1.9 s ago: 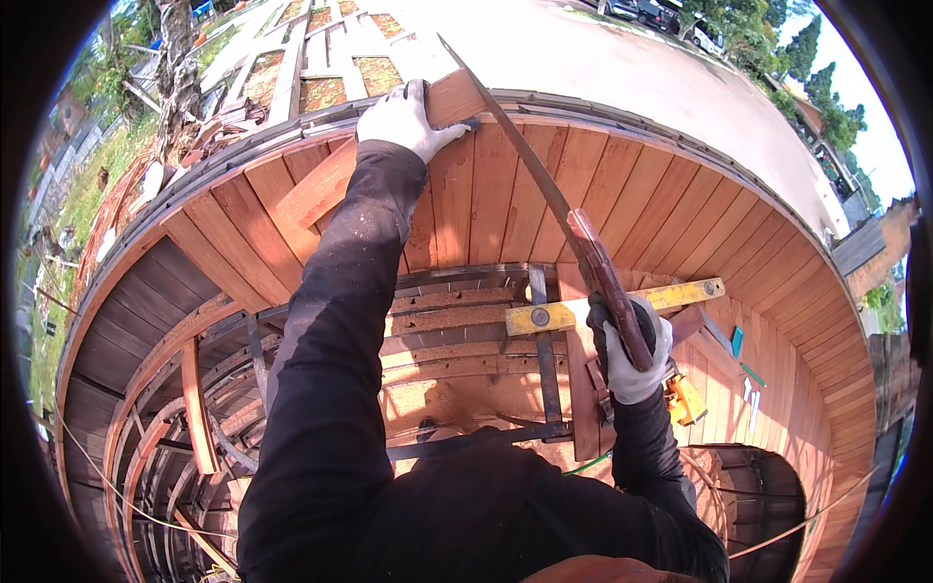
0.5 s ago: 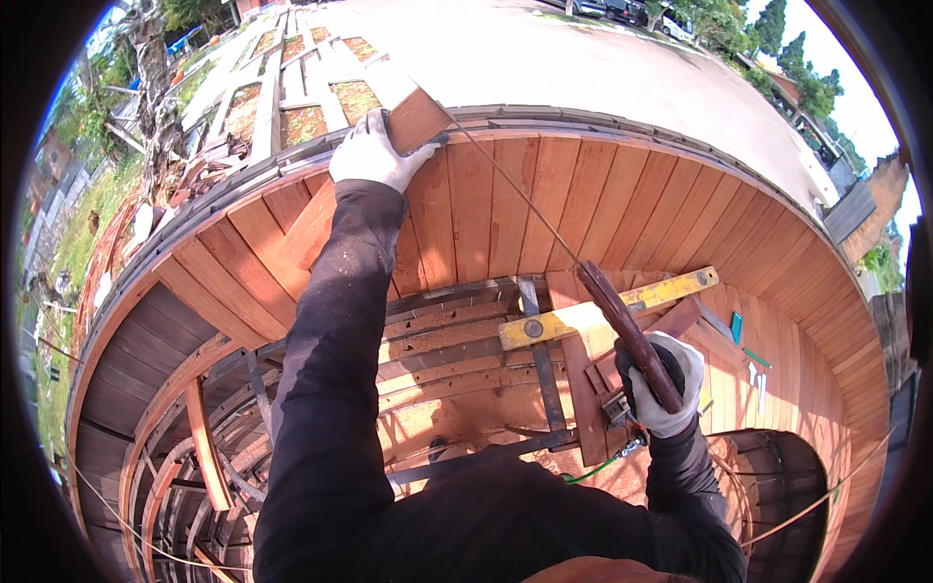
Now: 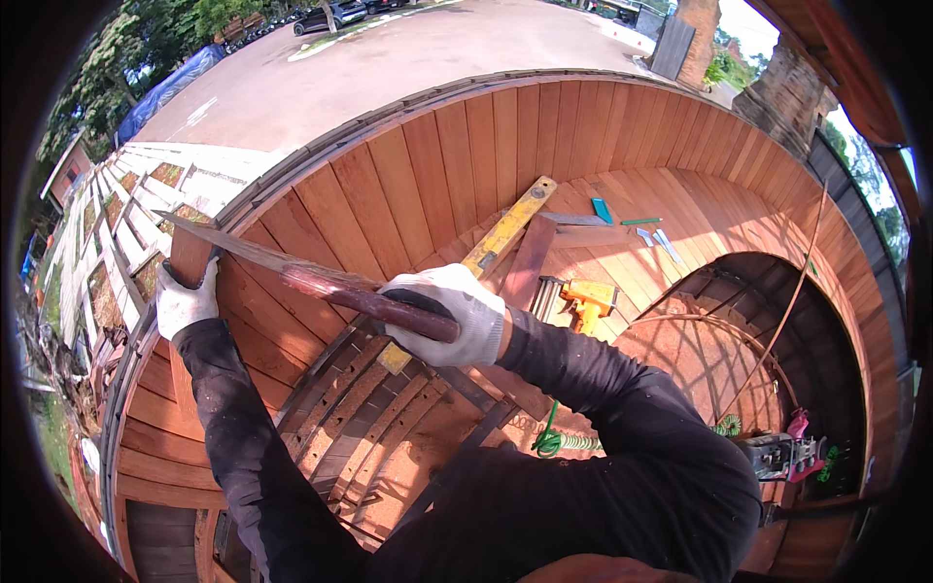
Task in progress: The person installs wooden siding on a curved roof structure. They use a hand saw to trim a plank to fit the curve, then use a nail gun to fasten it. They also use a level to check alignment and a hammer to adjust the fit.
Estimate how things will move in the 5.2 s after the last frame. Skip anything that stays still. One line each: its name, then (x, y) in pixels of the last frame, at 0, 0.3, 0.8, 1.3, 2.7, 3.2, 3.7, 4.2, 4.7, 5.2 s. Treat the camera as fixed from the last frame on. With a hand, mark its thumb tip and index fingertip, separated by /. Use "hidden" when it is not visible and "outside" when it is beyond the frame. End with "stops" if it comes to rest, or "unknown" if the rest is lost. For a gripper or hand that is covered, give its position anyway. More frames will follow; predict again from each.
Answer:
hand saw with reddish wooden handle: (299, 273) (363, 301) (291, 263) (370, 277) (308, 258) (316, 279) (527, 229) (598, 258) (590, 283) (590, 283)
reddish wooden siding plank: (187, 321) (189, 327) (184, 324) (186, 334) (192, 327) (187, 332) (181, 314) (161, 309) (348, 472) (379, 545)
left hand: (207, 267)/(159, 271) (210, 270)/(158, 276) (215, 254)/(162, 266) (216, 258)/(165, 271) (214, 254)/(161, 274) (211, 261)/(157, 279) (200, 265)/(155, 273) (176, 284)/(139, 289) (255, 496)/(258, 485) outside/(306, 576)
right hand: (405, 342)/(391, 311) (472, 357)/(453, 334) (410, 320)/(398, 294) (498, 333)/(483, 316) (430, 300)/(414, 285) (423, 317)/(405, 293) (555, 328)/(557, 306) (568, 326)/(578, 311) (508, 410)/(482, 353) (440, 484)/(407, 480)

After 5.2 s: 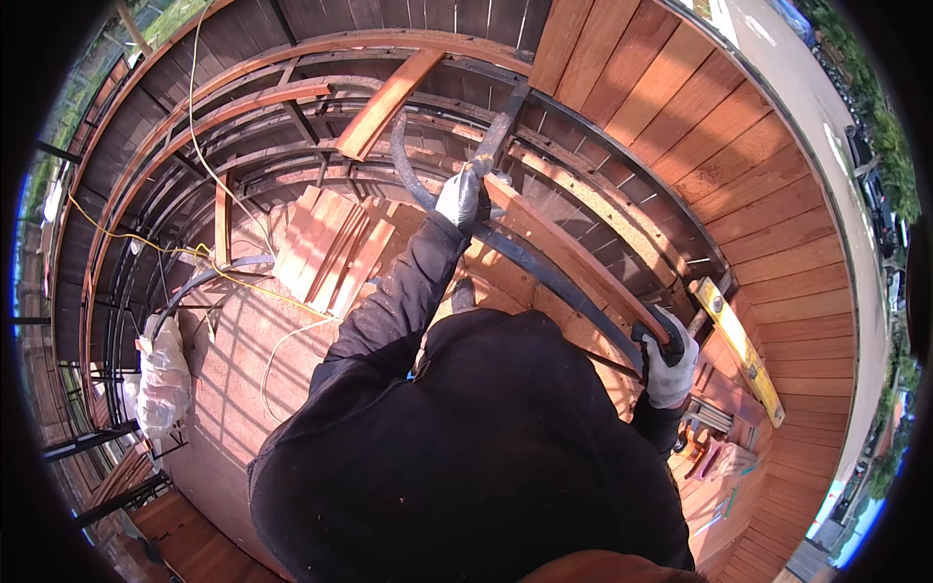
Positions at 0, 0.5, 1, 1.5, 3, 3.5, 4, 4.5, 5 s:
reddish wooden siding plank: (571, 262) (540, 203) (529, 88) (527, 18) (505, 19) (504, 20) (491, 15) stops
orange pneumatic nail gun: (700, 426) (700, 426) (700, 426) (700, 426) (700, 426) (700, 426) (699, 432) (703, 445) (675, 465)
left hand: (469, 159)/(488, 159) (436, 206)/(418, 162) (545, 128)/(514, 86) (544, 32)/(511, 11) (513, 49)/(507, 34) (513, 48)/(506, 37) (507, 42)/(500, 29) (502, 45)/(496, 32) (495, 47)/(496, 39)
right hand: (647, 339)/(660, 310) (624, 270)/(640, 240) (625, 259)/(640, 240) (595, 297)/(608, 300) (596, 287)/(609, 295) (690, 479)/(683, 483) (716, 448)/(714, 448) (691, 439)/(687, 466) (668, 459)/(667, 456)

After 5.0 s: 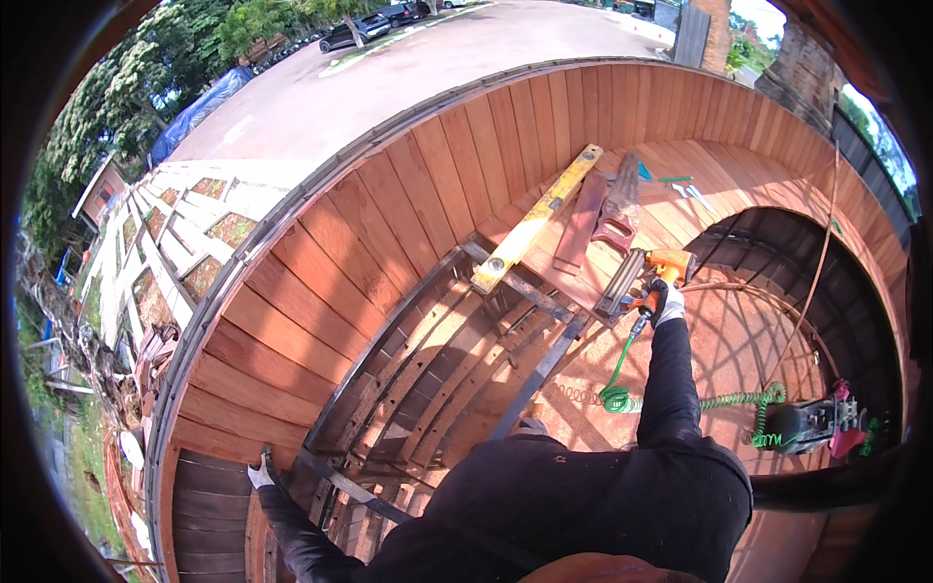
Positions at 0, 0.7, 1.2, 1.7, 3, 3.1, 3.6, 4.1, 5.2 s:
reddish wooden siding plank: (233, 445) (247, 419) (244, 424) (237, 432) (236, 454) stops
orange pneumatic nail gun: (656, 274) (464, 279) (454, 338) (584, 333) (624, 268) (627, 267) (632, 265) (575, 278) (525, 328)
yellow spirit level: (538, 216) (538, 216) (538, 216) (538, 216) (559, 197) (556, 199) (526, 187) (218, 448) (193, 435)
left hand: (263, 450)/(254, 446) (285, 434)/(276, 427) (285, 438)/(272, 431) (268, 435)/(251, 430) (533, 254)/(509, 227) (531, 253)/(511, 235) (481, 287)/(459, 257) (301, 477)/(266, 434) (226, 439)/(213, 439)
right hand: (651, 278)/(648, 279) (494, 289)/(493, 292) (475, 376)/(471, 363) (570, 359)/(580, 338) (612, 295)/(618, 281) (615, 294)/(621, 280) (624, 286)/(629, 280) (578, 300)/(580, 281) (538, 341)/(539, 318)

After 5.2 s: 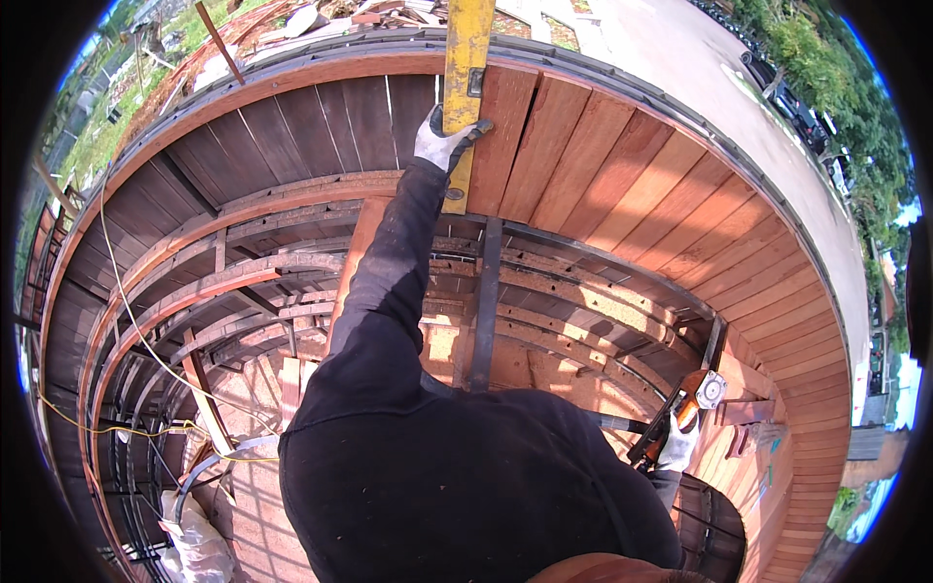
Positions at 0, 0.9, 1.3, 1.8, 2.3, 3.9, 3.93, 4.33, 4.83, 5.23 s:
orange pneumatic nail gun: (690, 405) (684, 404) (677, 391) (673, 395) (673, 395) (673, 400) (673, 400) (673, 397) stops
yellow spirit level: (465, 80) (469, 81) (475, 62) stops
left hand: (475, 124)/(461, 106) (476, 128)/(470, 113) (487, 116)/(480, 100) stops
right hand: (668, 414)/(683, 406) (661, 411)/(677, 402) (652, 407)/(675, 391) (648, 411)/(674, 395) (647, 410)/(673, 397) (646, 417)/(670, 405) (646, 417)/(670, 404) (648, 413)/(671, 400) (647, 410)/(669, 396) (646, 410)/(662, 395)

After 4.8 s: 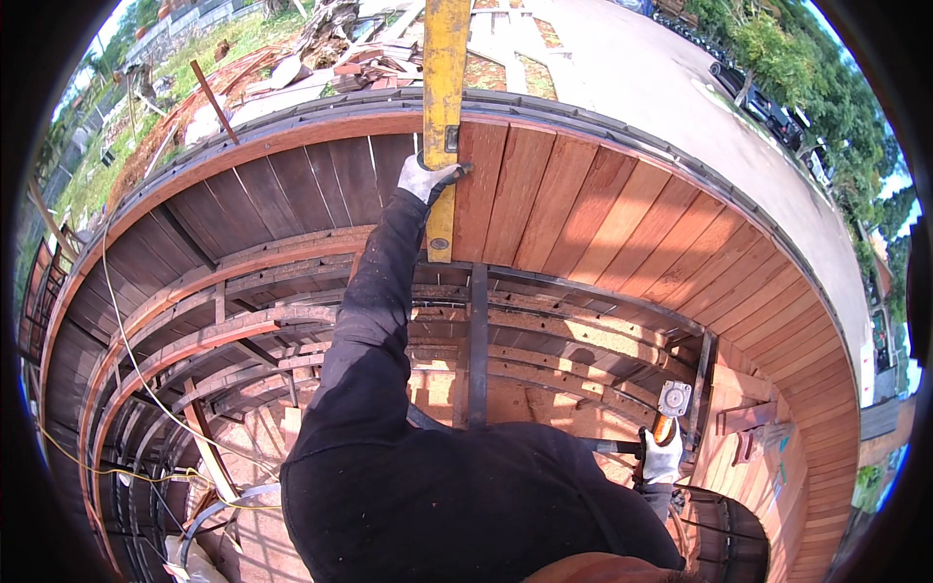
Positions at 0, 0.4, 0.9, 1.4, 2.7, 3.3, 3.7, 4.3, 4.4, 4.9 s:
orange pneumatic nail gun: (668, 414) (664, 410) (745, 349) (688, 309) (532, 301) (524, 305) (521, 324) (581, 357) (587, 358) (707, 387)
yellow spirit level: (443, 117) (444, 117) (447, 127) (437, 122) (437, 128) (435, 129) (435, 126) (440, 117) (437, 116) (398, 87)
left hand: (461, 168)/(455, 157) (456, 166)/(456, 156) (457, 162)/(455, 154) (455, 162)/(452, 154) (455, 163)/(452, 155) (455, 159)/(453, 154) (452, 162)/(450, 156) (454, 162)/(453, 154) (451, 163)/(451, 155) (421, 157)/(414, 150)
right hand: (645, 430)/(666, 414) (644, 430)/(658, 414) (705, 375)/(707, 361) (650, 349)/(658, 337) (543, 325)/(550, 293) (538, 328)/(545, 300) (531, 345)/(538, 327) (564, 380)/(576, 372) (567, 381)/(579, 374) (662, 397)/(674, 388)

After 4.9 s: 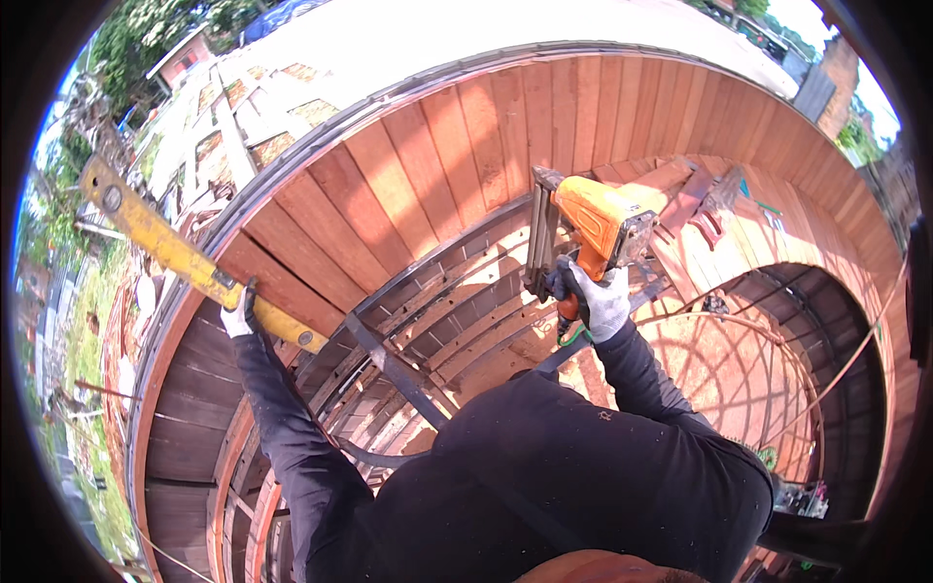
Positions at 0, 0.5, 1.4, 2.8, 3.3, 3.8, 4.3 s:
reddish wooden siding plank: (280, 289) (388, 299) (660, 221) (667, 227) (667, 227) (667, 227) hidden
orange pneumatic nail gun: (588, 233) (751, 295) (769, 291) (746, 231) stops
yellow spirit level: (189, 262) (306, 148) (706, 170) (747, 232) (764, 253) (772, 215) (678, 194)
reddish wooden siding plank: (652, 185) (652, 185) (652, 185) (652, 185) (641, 179) (557, 118) (277, 307)
left hand: (245, 289)/(240, 288) (360, 285)/(348, 267) (676, 195)/(661, 186) (722, 229)/(723, 224) (630, 198)/(616, 170) (580, 173)/(557, 153) (315, 320)/(299, 307)
right hand: (564, 276)/(568, 260) (730, 301)/(728, 300) (756, 310)/(760, 299) (706, 262)/(703, 252) (741, 264)/(738, 263) (733, 239)/(730, 220) (641, 233)/(633, 211)

